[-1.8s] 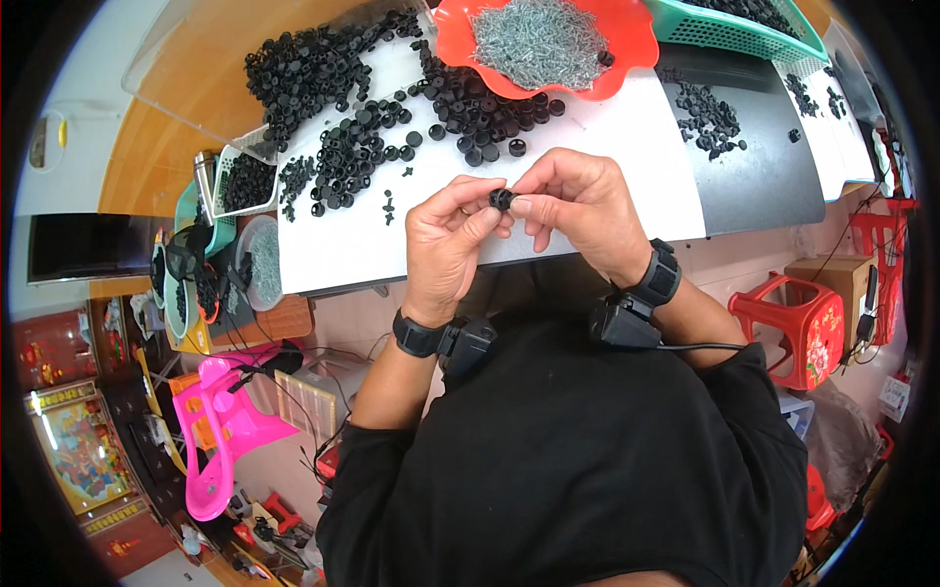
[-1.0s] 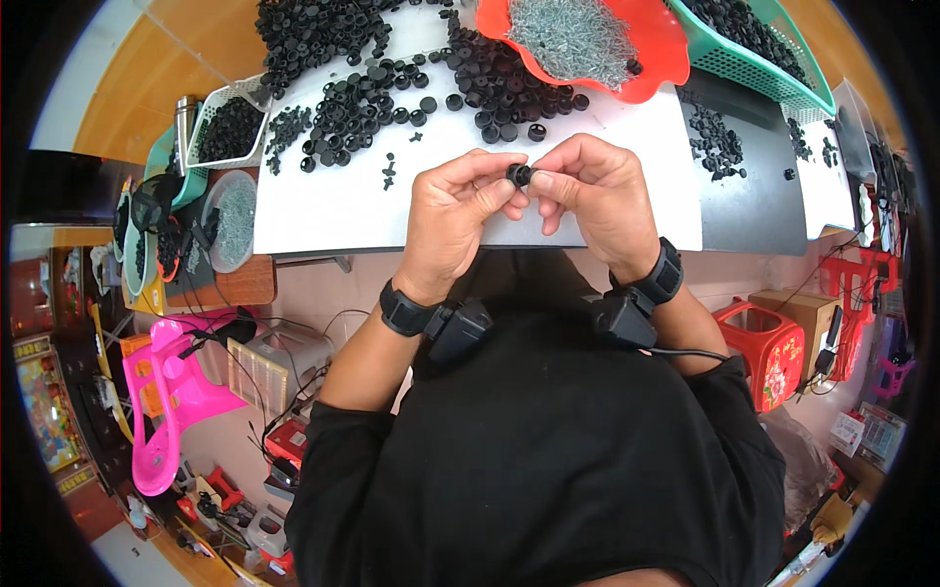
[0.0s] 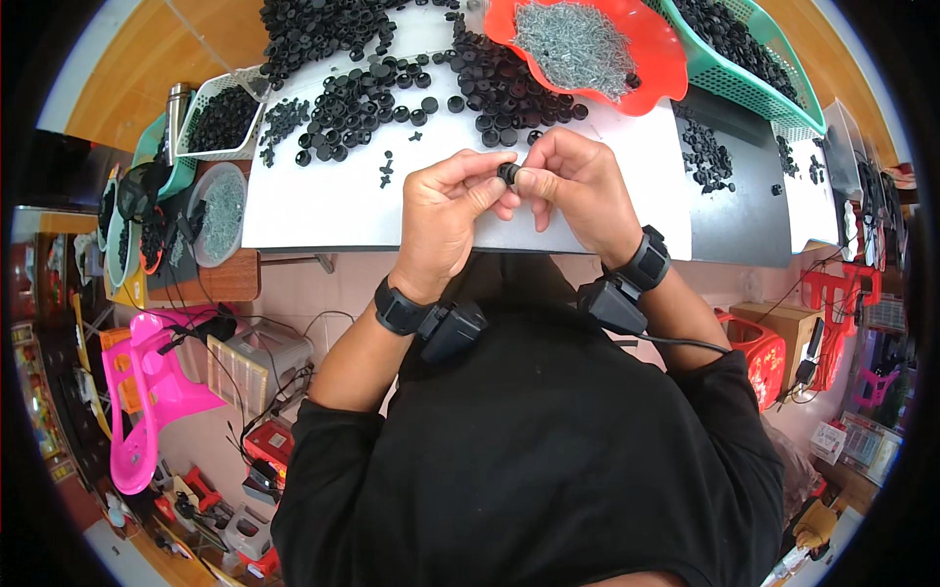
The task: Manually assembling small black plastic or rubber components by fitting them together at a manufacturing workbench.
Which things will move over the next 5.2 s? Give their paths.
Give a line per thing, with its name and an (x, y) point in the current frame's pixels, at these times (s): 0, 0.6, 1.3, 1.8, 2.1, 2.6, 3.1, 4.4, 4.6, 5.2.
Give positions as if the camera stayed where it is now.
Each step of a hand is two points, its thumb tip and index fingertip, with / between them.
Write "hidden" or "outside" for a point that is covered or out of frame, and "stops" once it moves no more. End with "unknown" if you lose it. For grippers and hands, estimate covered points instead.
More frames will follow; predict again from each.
thin metal pin: hidden hidden hidden hidden hidden hidden (549, 187) (529, 186) (528, 189) hidden
left hand: (503, 183)/(512, 157) (499, 174)/(509, 152) (476, 160)/(500, 146) (515, 197)/(527, 190) (417, 113)/(422, 106) (420, 62)/(409, 54) (419, 75)/(421, 70) (511, 207)/(517, 184) (514, 207)/(519, 186) (528, 209)/(529, 181)
right hand: (519, 176)/(530, 174) (536, 174)/(534, 144) (737, 37)/(732, 21) (588, 164)/(581, 158) (568, 176)/(564, 171) (558, 189)/(560, 191) (559, 186)/(560, 187) (546, 188)/(546, 177) (543, 196)/(542, 183) (555, 192)/(542, 173)

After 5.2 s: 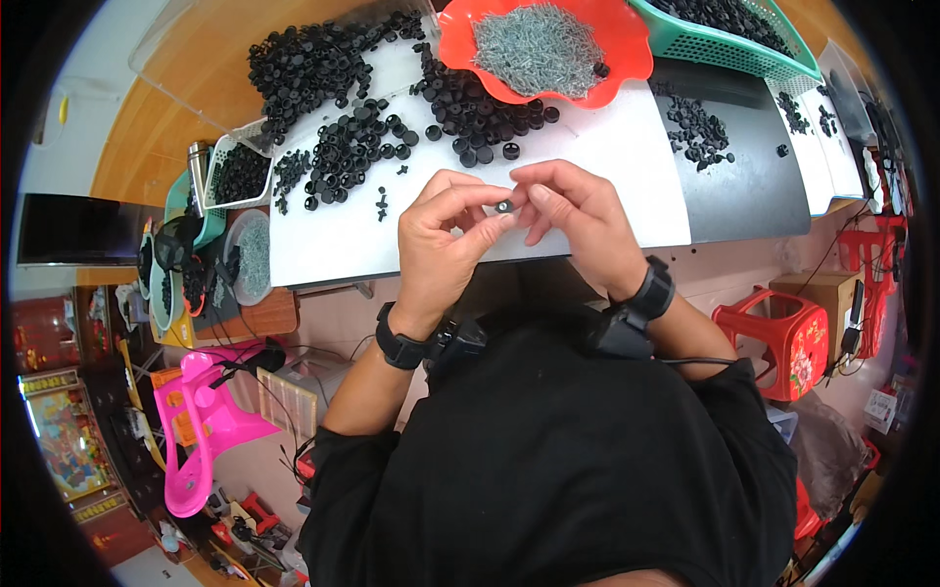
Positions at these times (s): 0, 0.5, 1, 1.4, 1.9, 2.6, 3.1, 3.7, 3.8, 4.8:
small black plastic disc: (504, 207) (548, 159) (533, 148) (540, 152) (559, 147) (537, 160) (541, 172) (530, 180) (530, 180) hidden
round black plastic cap: hidden hidden hidden hidden (507, 151) (522, 158) (513, 177) (505, 180) (505, 180) (522, 185)
left hand: (509, 221)/(505, 195) (515, 171)/(509, 135) (529, 163)/(530, 138) (536, 166)/(534, 139) (505, 159)/(506, 141) (524, 170)/(521, 142) (510, 190)/(508, 158) (497, 194)/(503, 164) (496, 195)/(502, 165) (517, 198)/(518, 168)
right hand: (531, 201)/(516, 185) (563, 160)/(549, 152) (557, 149)/(543, 139) (555, 150)/(547, 142) (572, 146)/(559, 136) (547, 165)/(535, 150) (554, 169)/(540, 158) (542, 177)/(536, 173) (540, 179)/(535, 174) (544, 179)/(541, 179)

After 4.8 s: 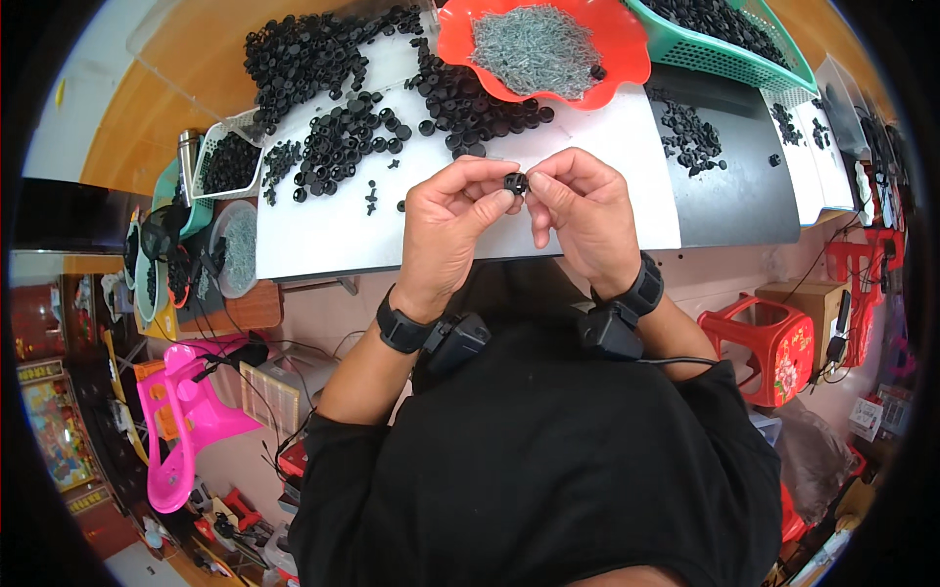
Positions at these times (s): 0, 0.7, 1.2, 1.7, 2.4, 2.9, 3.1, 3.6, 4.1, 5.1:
round black plastic cap: (515, 183) (508, 180) (508, 180) (500, 176) (482, 159) (493, 166) (542, 111) hidden hidden hidden
left hand: (509, 197)/(511, 167) (500, 195)/(504, 164) (501, 193)/(506, 163) (498, 190)/(501, 162) (469, 171)/(475, 145) (474, 173)/(488, 156) (467, 171)/(492, 163) (382, 201)/(400, 191) (387, 206)/(396, 200) (359, 152)/(349, 141)
right hand: (537, 178)/(534, 179) (533, 175)/(527, 175) (529, 176)/(526, 177) (515, 170)/(518, 171) (493, 155)/(502, 164) (501, 180)/(493, 150) (556, 119)/(553, 104) (552, 161)/(551, 150) (524, 152)/(529, 151) (506, 169)/(496, 159)

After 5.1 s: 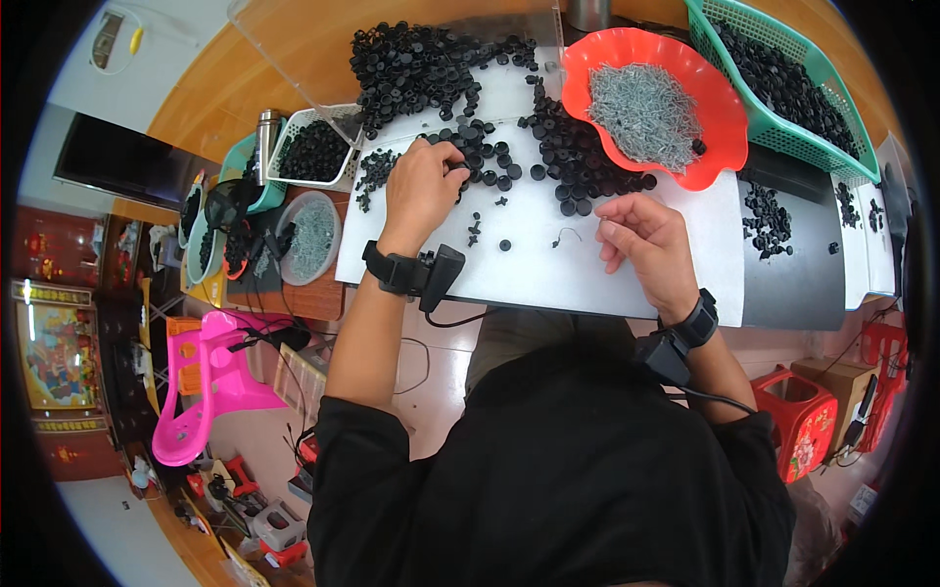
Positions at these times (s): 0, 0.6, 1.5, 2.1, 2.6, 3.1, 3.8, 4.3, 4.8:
small black plastic disc: hidden (554, 219) (575, 238) (584, 241) (581, 242) (579, 238) (568, 202) (596, 217) (606, 213)
round black plastic cap: hidden hidden hidden hidden hidden hidden (575, 223) (592, 238) (586, 241)
thin metal pin: hidden (574, 224) (585, 226) (593, 228) (590, 233) (592, 228) hidden hidden hidden
left hand: (463, 177)/(454, 163) (551, 230)/(551, 201) (567, 235)/(573, 230) (573, 238)/(582, 231) (572, 237)/(582, 231) (571, 236)/(581, 230) (557, 200)/(579, 193) (580, 211)/(602, 207) (583, 218)/(602, 206)
right hand: (608, 227)/(599, 215) (593, 235)/(588, 222) (583, 246)/(582, 228) (602, 226)/(601, 220) (601, 237)/(602, 230) (598, 236)/(594, 224) (593, 242)/(597, 221) (605, 225)/(609, 208) (617, 227)/(616, 207)

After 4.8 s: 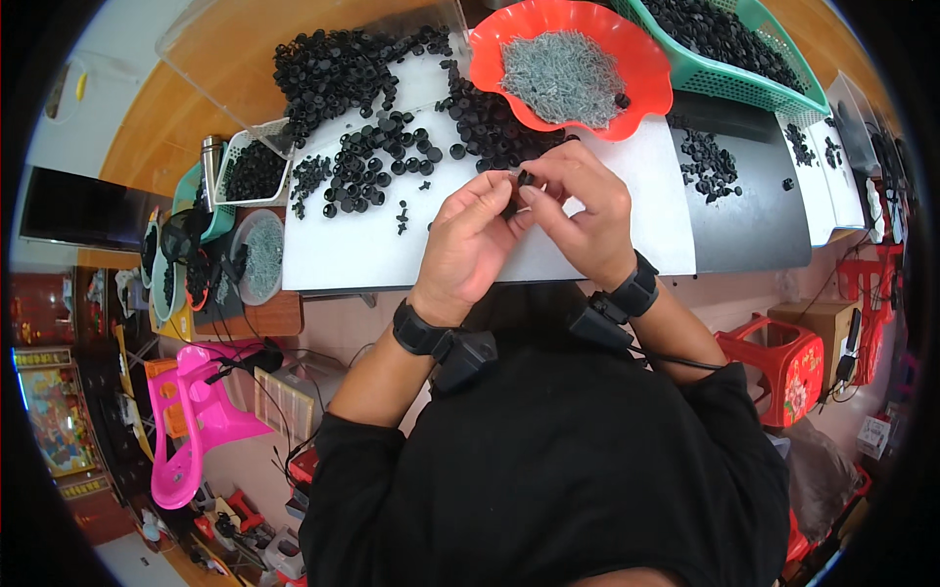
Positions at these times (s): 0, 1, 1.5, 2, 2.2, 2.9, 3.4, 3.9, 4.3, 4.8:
small black plastic disc: (524, 179) (542, 178) (546, 184) (526, 198) (522, 201) hidden hidden hidden hidden hidden
left hand: (501, 187)/(519, 172) (523, 215)/(527, 182) (506, 205)/(507, 173) (494, 210)/(503, 182) (491, 211)/(502, 183) (514, 215)/(518, 182) (512, 216)/(520, 186) (509, 215)/(518, 186) (503, 210)/(513, 184) (499, 200)/(507, 179)
right hand: (539, 191)/(533, 170) (556, 183)/(538, 174) (563, 191)/(539, 177) (536, 209)/(532, 187) (533, 212)/(528, 190) (538, 216)/(538, 200) (533, 217)/(532, 209) (527, 215)/(532, 210) (519, 207)/(532, 200) (511, 201)/(521, 193)

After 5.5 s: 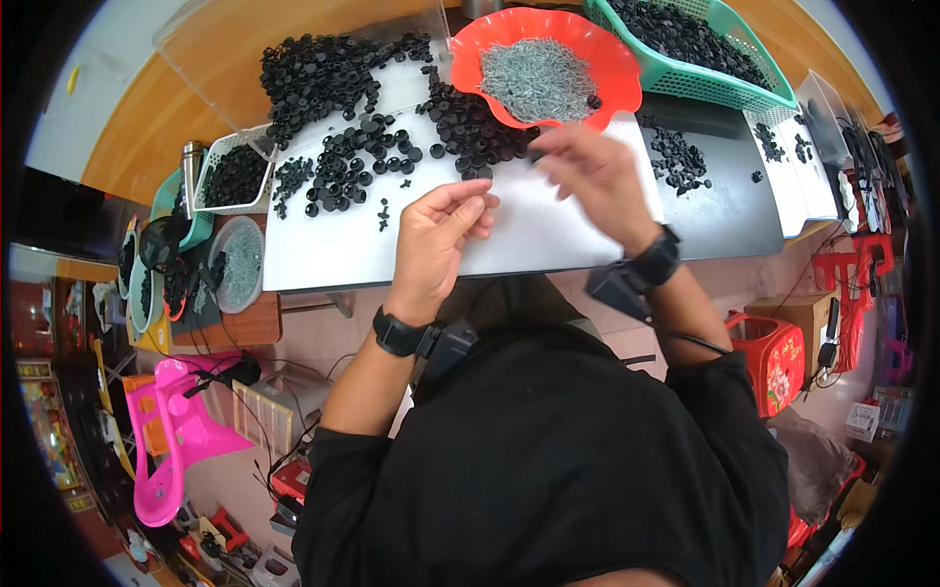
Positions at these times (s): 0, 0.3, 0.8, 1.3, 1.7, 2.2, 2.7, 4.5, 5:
small black plastic disc: hidden hidden hidden hidden hidden hidden (479, 210) (482, 215) (519, 203)
left hand: (479, 202)/(488, 185) (445, 229)/(458, 215) (441, 228)/(456, 220) (486, 176)/(491, 143) (499, 159)/(505, 143) (470, 164)/(463, 156) (483, 225)/(484, 202) (483, 226)/(488, 209) (498, 220)/(492, 183)
right hand: (548, 162)/(542, 143) (710, 46)/(703, 33) (568, 207)/(571, 195) (564, 209)/(570, 201) (565, 213)/(570, 204) (567, 181)/(573, 175) (578, 164)/(579, 164) (489, 209)/(498, 213) (534, 198)/(519, 196)

